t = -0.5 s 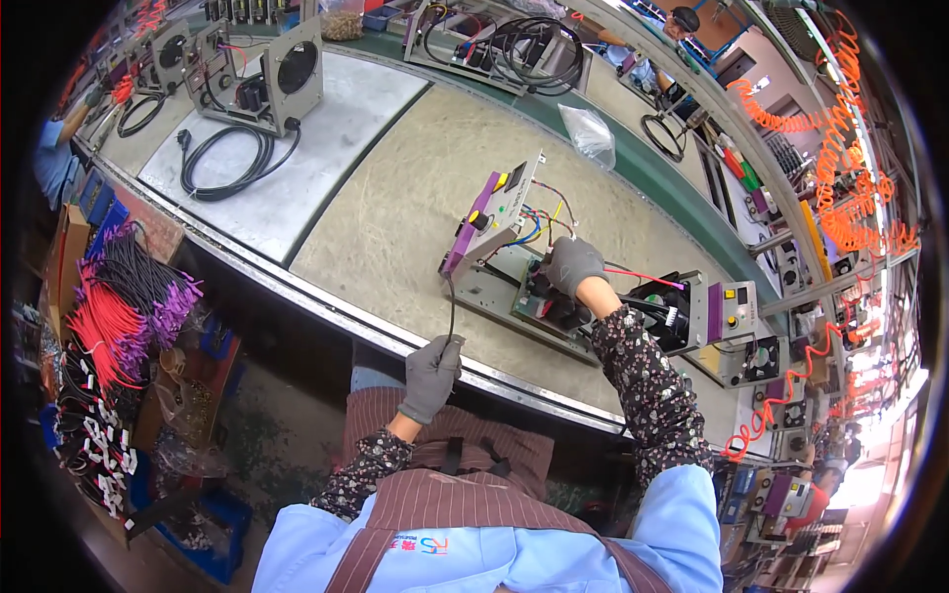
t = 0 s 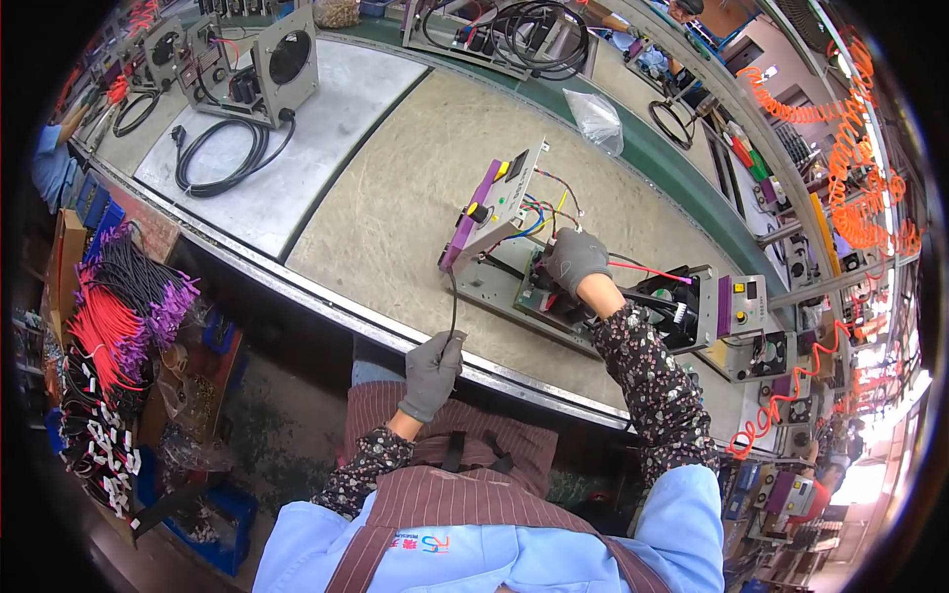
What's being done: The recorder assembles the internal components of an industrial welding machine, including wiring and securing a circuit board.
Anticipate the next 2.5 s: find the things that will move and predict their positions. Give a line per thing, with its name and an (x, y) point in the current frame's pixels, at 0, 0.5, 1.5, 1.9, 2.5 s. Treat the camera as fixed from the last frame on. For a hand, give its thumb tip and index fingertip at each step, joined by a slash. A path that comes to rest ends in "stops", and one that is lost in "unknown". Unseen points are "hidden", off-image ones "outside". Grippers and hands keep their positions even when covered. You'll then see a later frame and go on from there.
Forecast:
short black wire: (454, 305) (454, 306) (607, 175) (632, 205) (638, 206)
right hand: (555, 252)/(559, 249) (549, 257)/(549, 251) (623, 184)/(615, 175) (583, 241)/(582, 238) (581, 248)/(579, 246)

